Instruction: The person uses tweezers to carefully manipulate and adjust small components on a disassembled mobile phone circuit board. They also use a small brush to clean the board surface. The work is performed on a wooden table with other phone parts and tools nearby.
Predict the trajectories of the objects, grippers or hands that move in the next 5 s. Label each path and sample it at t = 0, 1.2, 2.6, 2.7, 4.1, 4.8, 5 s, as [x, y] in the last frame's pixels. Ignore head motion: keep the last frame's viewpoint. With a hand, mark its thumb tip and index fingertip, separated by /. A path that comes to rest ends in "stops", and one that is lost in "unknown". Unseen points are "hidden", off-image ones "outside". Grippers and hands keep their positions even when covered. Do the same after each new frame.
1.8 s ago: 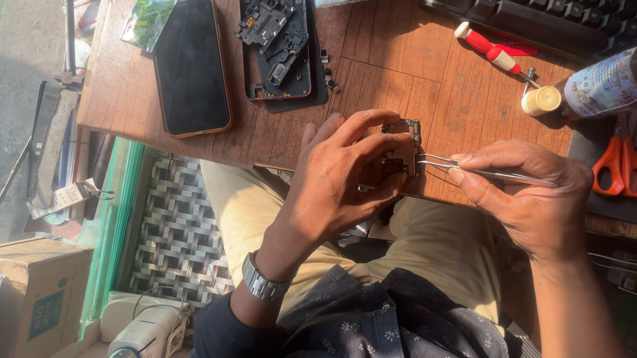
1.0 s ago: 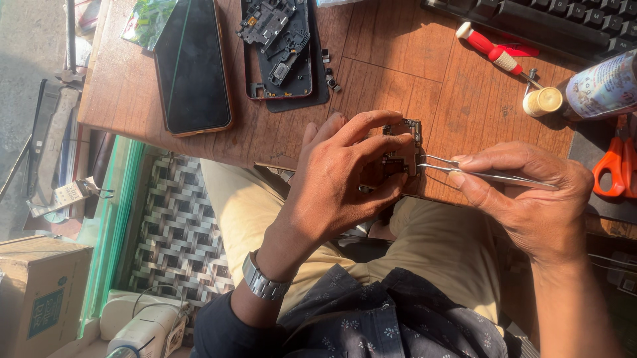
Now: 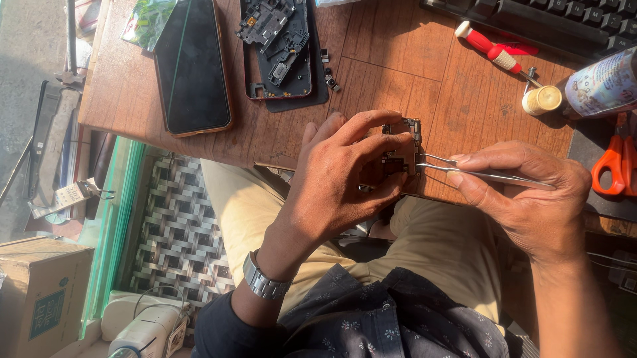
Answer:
curved metal tweezers: [485, 174] [475, 203] [472, 198] [468, 197] [411, 165] [385, 168] [382, 174]
phone circuit board with copper shield: [399, 152] [389, 179] [386, 174] [383, 175] [323, 139] [301, 142] [297, 145]
left hand: [402, 185]/[408, 139] [391, 215]/[396, 172] [388, 209]/[394, 164] [384, 207]/[390, 161] [343, 184]/[334, 108] [319, 187]/[307, 111] [316, 190]/[304, 113]
right hand: [461, 177]/[468, 165] [449, 206]/[457, 196] [447, 200]/[452, 189] [444, 198]/[449, 187] [387, 167]/[390, 152] [365, 168]/[366, 153] [361, 174]/[363, 164]

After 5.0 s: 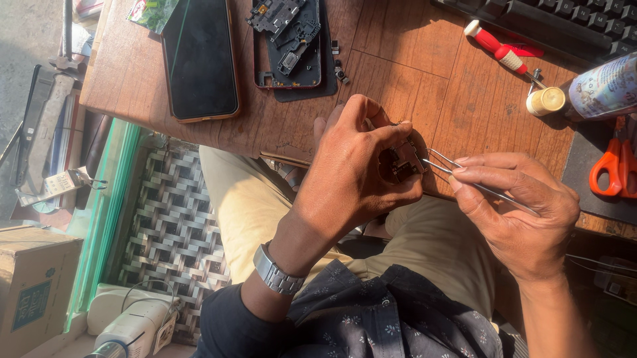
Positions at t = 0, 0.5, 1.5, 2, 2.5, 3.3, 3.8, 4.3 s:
curved metal tweezers: [481, 185] [471, 189] [486, 194] [493, 194] [539, 190] [534, 179] [535, 172] [539, 168]
phone circuit board with copper shield: [403, 156] [393, 161] [403, 163] [411, 167] [435, 154] [451, 147] [453, 138] [451, 131]
left hand: [419, 196]/[412, 128] [407, 200]/[402, 137] [417, 203]/[409, 141] [421, 205]/[428, 150] [441, 192]/[442, 116] [442, 147]/[436, 117] [439, 138]/[439, 109] [437, 131]/[437, 100]
right hand: [456, 184]/[464, 176] [447, 188]/[455, 177] [459, 187]/[468, 179] [469, 189]/[478, 183] [513, 191]/[534, 178] [513, 181]/[535, 170] [516, 172]/[535, 161] [518, 168]/[535, 155]

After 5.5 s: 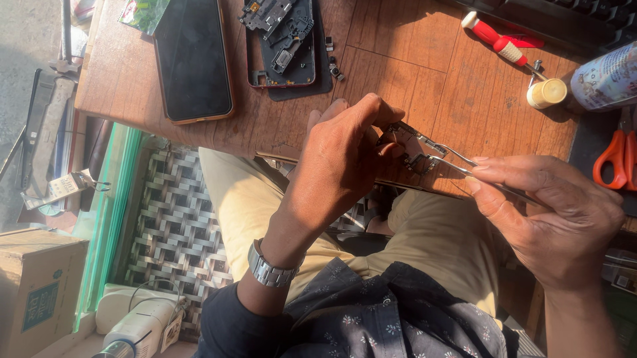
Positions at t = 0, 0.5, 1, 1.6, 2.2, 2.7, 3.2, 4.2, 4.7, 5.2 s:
curved metal tweezers: [493, 182] [492, 185] [495, 191] [494, 194] [499, 198] [503, 198] [513, 199] [537, 216] [544, 222] [544, 219]
phone circuit board with copper shield: [411, 147] [410, 150] [411, 154] [409, 158] [412, 159] [418, 160] [430, 161] [444, 178] [453, 179] [457, 178]
left hand: [399, 146]/[396, 119] [401, 149]/[397, 122] [401, 153]/[399, 125] [400, 159]/[395, 130] [401, 160]/[398, 131] [407, 159]/[405, 131] [419, 162]/[418, 133] [432, 177]/[430, 149] [441, 179]/[448, 148] [439, 180]/[461, 154]
right hand: [471, 181]/[482, 168] [471, 185]/[479, 171] [474, 189]/[484, 175] [477, 193]/[489, 179] [482, 195]/[492, 181] [487, 197]/[497, 184] [493, 197]/[501, 184] [518, 214]/[529, 202] [526, 219]/[542, 208] [528, 218]/[543, 206]

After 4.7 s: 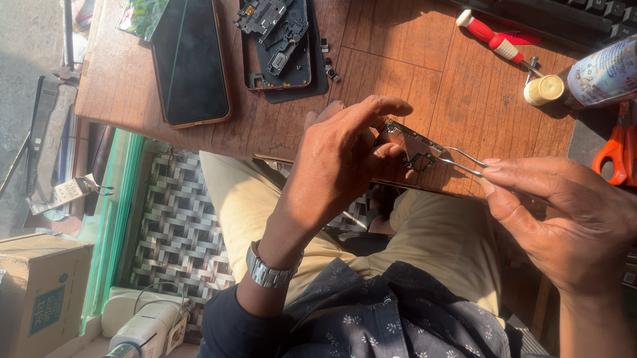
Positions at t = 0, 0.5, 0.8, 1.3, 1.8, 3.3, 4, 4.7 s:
curved metal tweezers: [503, 184] [502, 181] [504, 183] [495, 186] [502, 192] [509, 190] [517, 188] [517, 189]
phone circuit board with copper shield: [411, 146] [417, 145] [416, 146] [413, 151] [415, 156] [422, 153] [427, 152] [433, 153]
left hand: [400, 148]/[403, 115] [400, 150]/[418, 121] [400, 149]/[416, 122] [395, 158]/[416, 125] [398, 156]/[416, 132] [404, 154]/[423, 127] [408, 158]/[428, 128] [417, 153]/[434, 127]
right hand: [487, 183]/[499, 170] [488, 181]/[499, 168] [488, 183]/[499, 169] [481, 187]/[490, 174] [488, 187]/[496, 174] [493, 185]/[501, 172] [499, 181]/[509, 170] [502, 186]/[511, 173]

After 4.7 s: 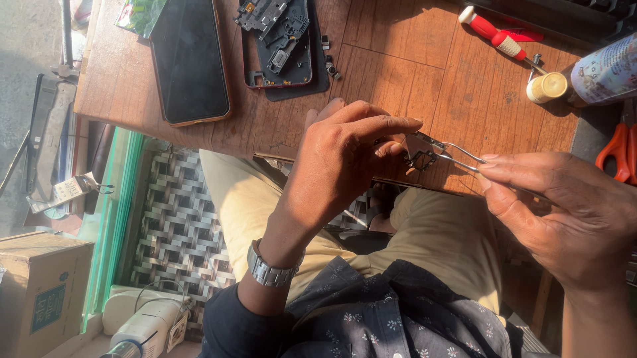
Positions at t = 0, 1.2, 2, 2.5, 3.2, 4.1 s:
curved metal tweezers: [499, 181] [510, 159] [504, 159] stops
left hand: [398, 146]/[414, 119] [409, 146]/[418, 121] [409, 144]/[417, 122] [410, 141]/[419, 121] [410, 144]/[421, 118] [413, 147]/[425, 117]
right hand: [484, 178]/[492, 165] [488, 162]/[496, 151] stops

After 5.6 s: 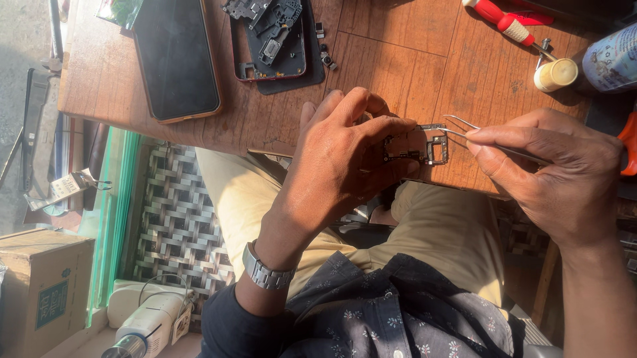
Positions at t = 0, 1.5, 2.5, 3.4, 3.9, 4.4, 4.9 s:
phone circuit board with copper shield: [415, 144] [416, 141] [422, 142] [425, 144] [427, 142] stops
right hand: [480, 145]/[480, 136] [482, 142]/[484, 127] [484, 140]/[486, 126] [481, 144]/[482, 130] [484, 140]/[485, 127] [478, 138]/[478, 126] [480, 138]/[481, 123]

